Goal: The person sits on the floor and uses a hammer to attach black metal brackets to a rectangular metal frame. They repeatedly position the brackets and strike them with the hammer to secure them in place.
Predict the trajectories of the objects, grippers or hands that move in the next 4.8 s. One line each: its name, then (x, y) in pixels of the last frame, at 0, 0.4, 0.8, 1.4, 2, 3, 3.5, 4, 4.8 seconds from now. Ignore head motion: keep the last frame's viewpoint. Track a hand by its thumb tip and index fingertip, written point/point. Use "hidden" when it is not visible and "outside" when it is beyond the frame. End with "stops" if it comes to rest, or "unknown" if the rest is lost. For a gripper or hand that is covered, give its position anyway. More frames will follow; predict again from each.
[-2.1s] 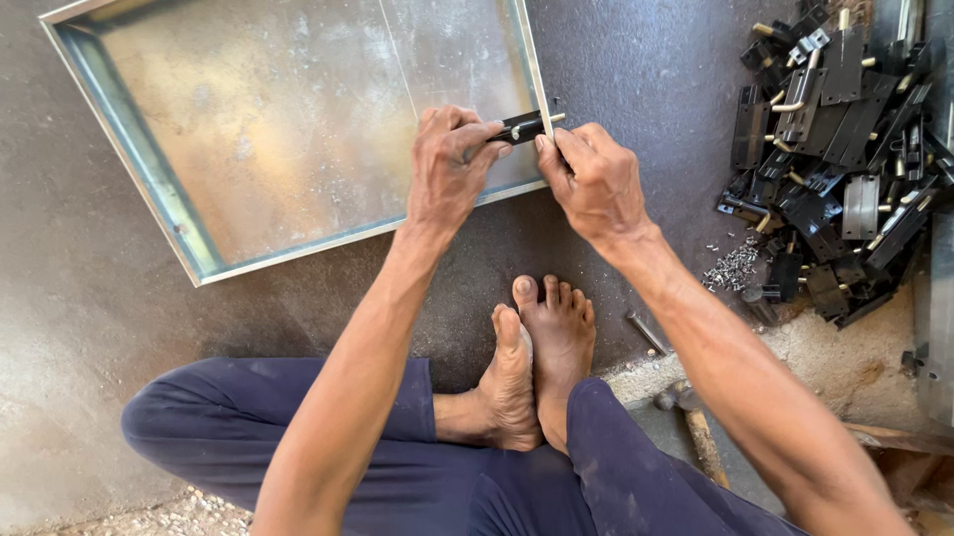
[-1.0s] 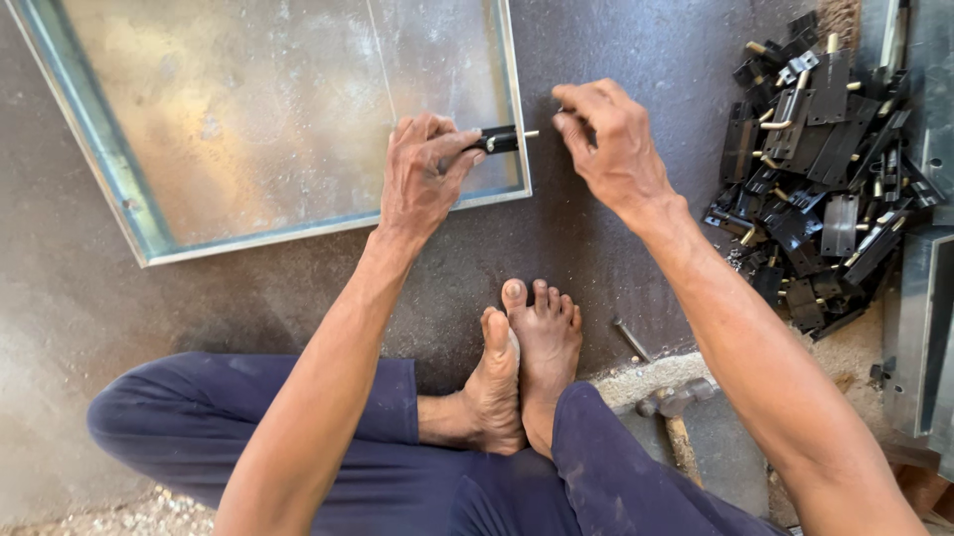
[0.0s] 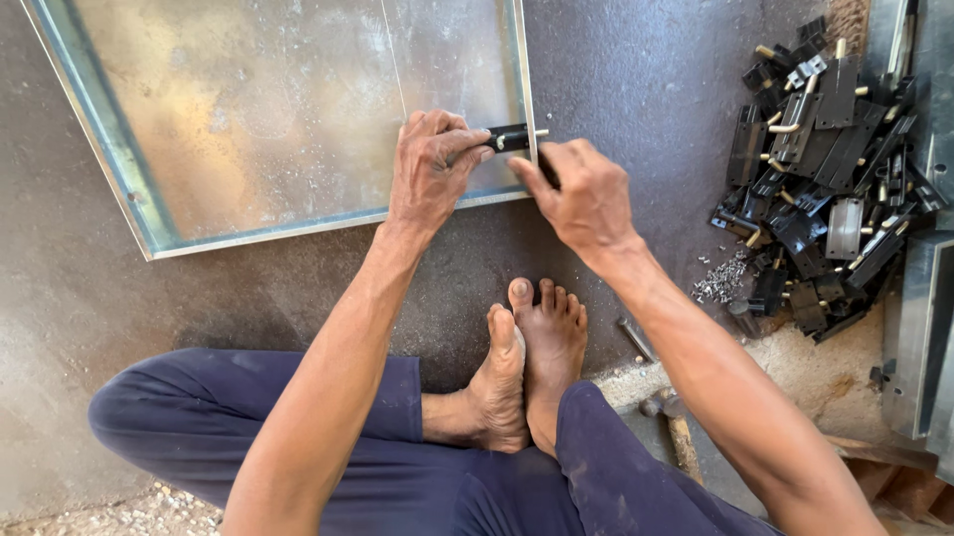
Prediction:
rectangular sheet-metal frame: (280, 77) (307, 80) (351, 92) stops
black latch bracket: (504, 138) (534, 126) (532, 121) (568, 161) (538, 128) (571, 145) stops
wooden-handled hammer: (681, 441) (681, 441) (681, 441) (720, 443) (612, 189) (689, 190) (674, 181) (739, 168) (648, 293)
thin steel punch: (637, 339) (637, 339) (637, 339) (656, 301) (604, 268) (627, 277) (541, 84) (562, 90) (603, 106)
left hand: (490, 155)/(488, 131) (517, 141)/(515, 118) (517, 137)/(519, 114) (638, 300)/(644, 294) (520, 145)/(513, 122) (603, 262)/(613, 257) (555, 91)/(557, 81) (560, 93)/(562, 82) (593, 108)/(586, 108)
right hand: (518, 165)/(541, 154) (552, 136)/(562, 143) (647, 253)/(654, 246) (704, 443)/(718, 432) (632, 264)/(637, 289) (690, 259)/(689, 288) (670, 264)/(669, 248) (733, 260)/(699, 275) (647, 326)/(662, 332)

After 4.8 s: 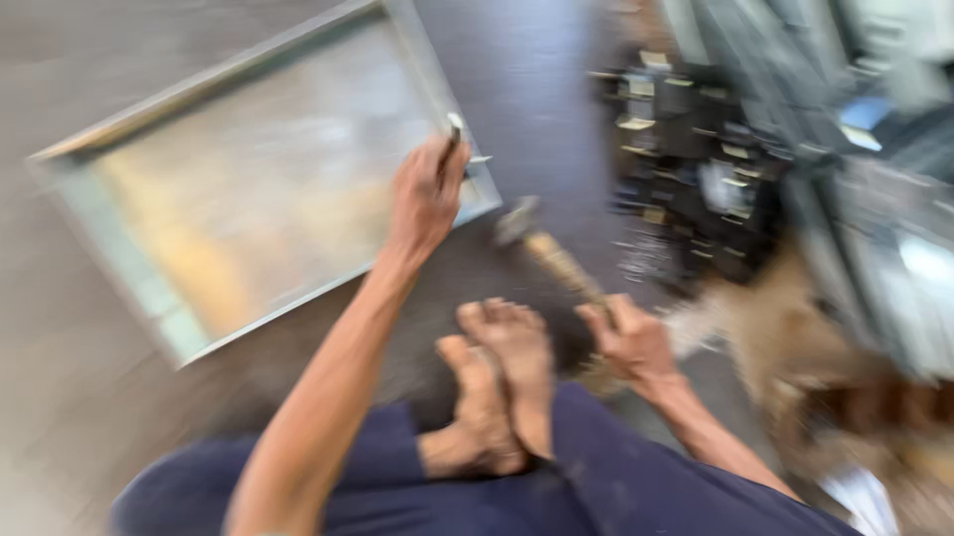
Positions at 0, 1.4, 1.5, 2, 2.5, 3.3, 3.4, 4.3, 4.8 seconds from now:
rectangular sheet-metal frame: (268, 179) (268, 179) (268, 179) (268, 179) (268, 179) (260, 203) (257, 209) (288, 210) (268, 212)
wooden-handled hammer: (566, 271) (559, 229) (557, 208) (568, 159) (564, 266) (573, 274) (553, 234) (565, 254) (503, 229)
thin steel punch: (452, 137) (573, 157) stops
thick dark steel rivet setter: hidden (435, 139) (441, 141) (424, 127) (455, 178) (565, 146) stops
left hand: (457, 141)/(453, 143) (430, 148)/(437, 122) (429, 151)/(443, 119) (433, 144)/(434, 114) (441, 186)/(441, 170) (427, 254)/(409, 240) (424, 236)/(407, 235) (436, 237)/(424, 228) (439, 231)/(428, 229)
right hand: (582, 300)/(599, 301) (583, 276)/(593, 295) (579, 259)/(579, 277) (586, 232)/(582, 261) (575, 298)/(596, 305) (561, 270)/(557, 258) (496, 246)/(488, 241) (583, 307)/(586, 284) (533, 276)/(549, 291)

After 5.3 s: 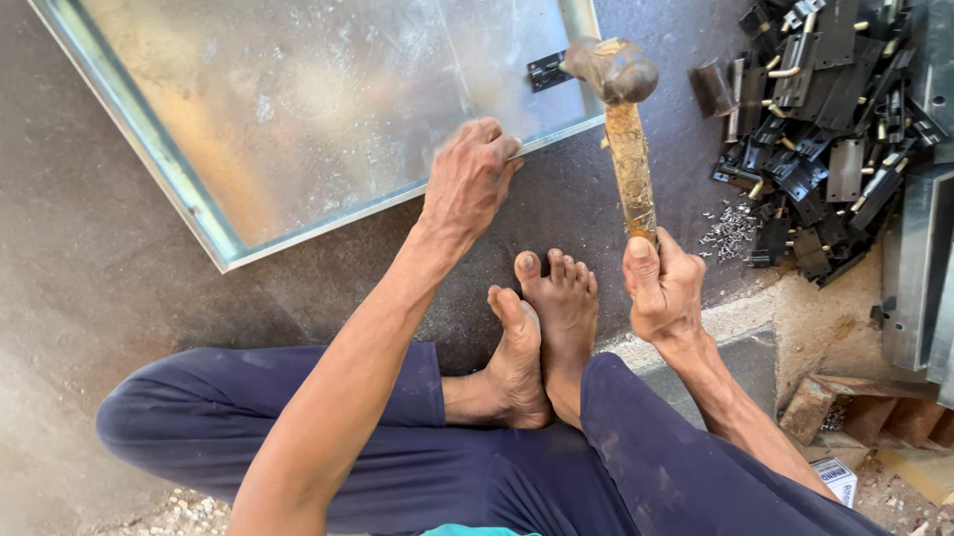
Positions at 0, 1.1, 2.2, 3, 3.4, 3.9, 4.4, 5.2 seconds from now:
rectangular sheet-metal frame: (350, 77) (327, 47) (327, 47) (327, 47) (327, 47) outside (281, 96) (281, 96)
wooden-handled hammer: (630, 164) (629, 173) (915, 170) (646, 226) (626, 244) stops
left hand: (517, 163)/(508, 154) (535, 47)/(511, 30) (519, 40)/(517, 33) (537, 37)/(512, 9) (523, 135)/(487, 99) unknown
right hand: (638, 241)/(632, 269) (632, 244)/(624, 243) (754, 253)/(708, 240) (659, 282)/(659, 297) (660, 271)/(681, 247) (625, 89)/(685, 5) (732, 44)/(755, 13) (683, 219)/(703, 189)

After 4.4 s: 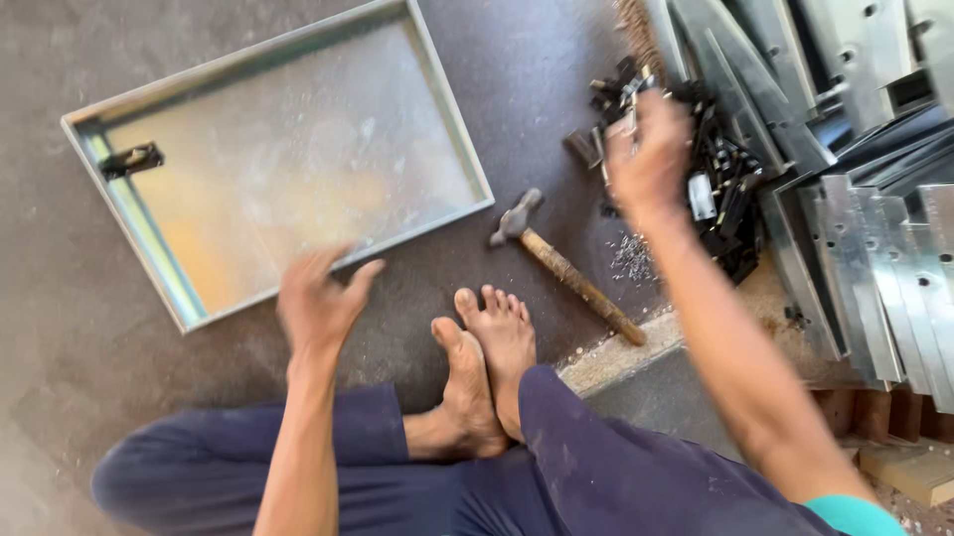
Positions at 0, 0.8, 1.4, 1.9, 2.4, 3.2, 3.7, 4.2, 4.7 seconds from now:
black latch bracket: hidden (431, 222) (425, 218) (417, 133) (427, 124) (437, 113) (446, 118) (450, 120) (467, 93)
wooden-handled hammer: (569, 274) (569, 274) (569, 274) (569, 274) (569, 274) (569, 274) (555, 201) (528, 149) (667, 126)
left hand: (372, 269)/(348, 254) (455, 234)/(450, 201) (416, 231)/(414, 223) (408, 146)/(407, 134) (420, 139)/(420, 127) (438, 129)/(428, 110) (449, 135)/(435, 119) (451, 131)/(436, 126) (498, 141)/(504, 119)
right hand: (624, 128)/(635, 107) (628, 261)/(639, 235) (616, 205)/(618, 199) (466, 117)/(461, 105) (441, 143)/(456, 130) (529, 232)/(545, 206) (562, 247)/(569, 248) (525, 189)/(534, 210) (650, 186)/(644, 217)

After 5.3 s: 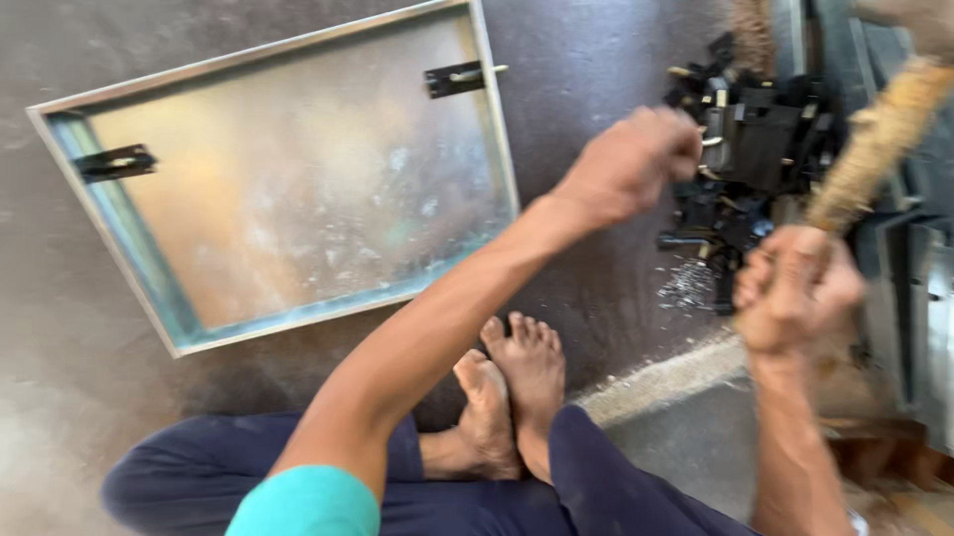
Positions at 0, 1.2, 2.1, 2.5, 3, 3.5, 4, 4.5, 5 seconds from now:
rectangular sheet-metal frame: (291, 171) (291, 171) (291, 171) (291, 171) (291, 171) (291, 171) (291, 171) (291, 171) (307, 248)
black latch bracket: (455, 79) (455, 79) (455, 79) (455, 79) (455, 79) (476, 74) (491, 70) (452, 102) (452, 102)
wooden-handled hammer: (879, 141) (670, 86) (706, 206) (649, 153) (651, 89) (624, 201) (614, 281) stops
thin steel punch: hidden (502, 36) (656, 365) stops
thick dark steel rivet setter: hidden hidden (492, 19) (495, 39) (494, 44) (488, 65) (599, 164) stops
left hand: (668, 165)/(695, 156) (503, 45)/(507, 14) (494, 21)/outside (496, 44)/(501, 12) (506, 44)/(511, 9) (515, 69)/(516, 41) (464, 88)/(451, 69) (412, 269)/(380, 246) (384, 319)/(351, 328)
right hand: (817, 236)/(771, 264) (658, 180)/(656, 196) (696, 275)/(678, 301) (654, 229)/(646, 260) (661, 186)/(643, 221) (629, 252)/(637, 266) (697, 280)/(706, 265) (689, 277)/(716, 257) (602, 267)/(601, 256)

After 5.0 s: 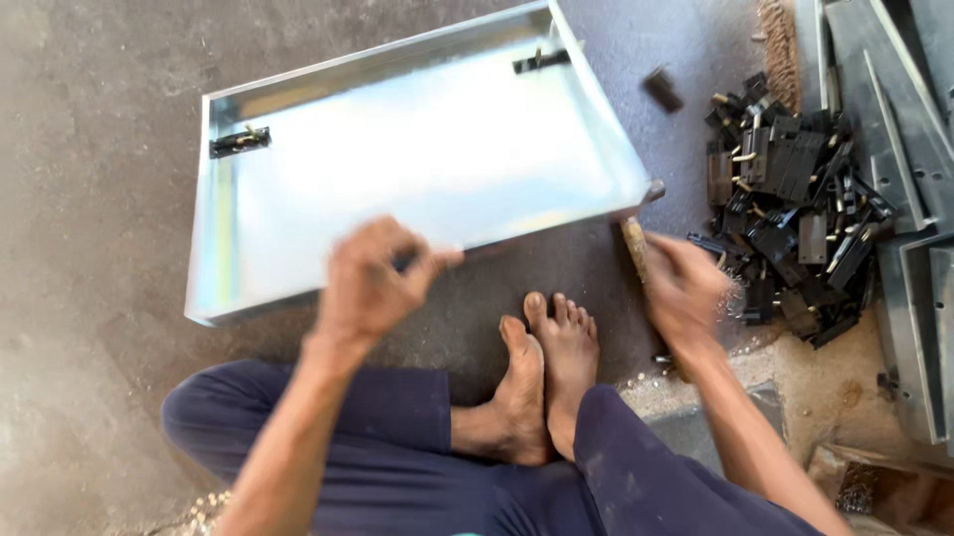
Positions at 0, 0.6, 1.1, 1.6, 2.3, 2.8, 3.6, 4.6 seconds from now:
rectangular sheet-metal frame: (410, 171) (399, 162) (415, 147) stops
wooden-handled hammer: (639, 256) (646, 254) (683, 171) (593, 170) (605, 174) (617, 177) (672, 171) (760, 160)
left hand: (455, 256)/(423, 264) (467, 268)/(438, 277) (479, 151)/(462, 138) unknown
right hand: (652, 246)/(652, 236) (633, 289)/(671, 268) (677, 263)/(680, 246) (610, 224)/(619, 249) (619, 233)/(628, 264) (626, 232)/(627, 251) (649, 239)/(644, 254) (760, 241)/(741, 277)

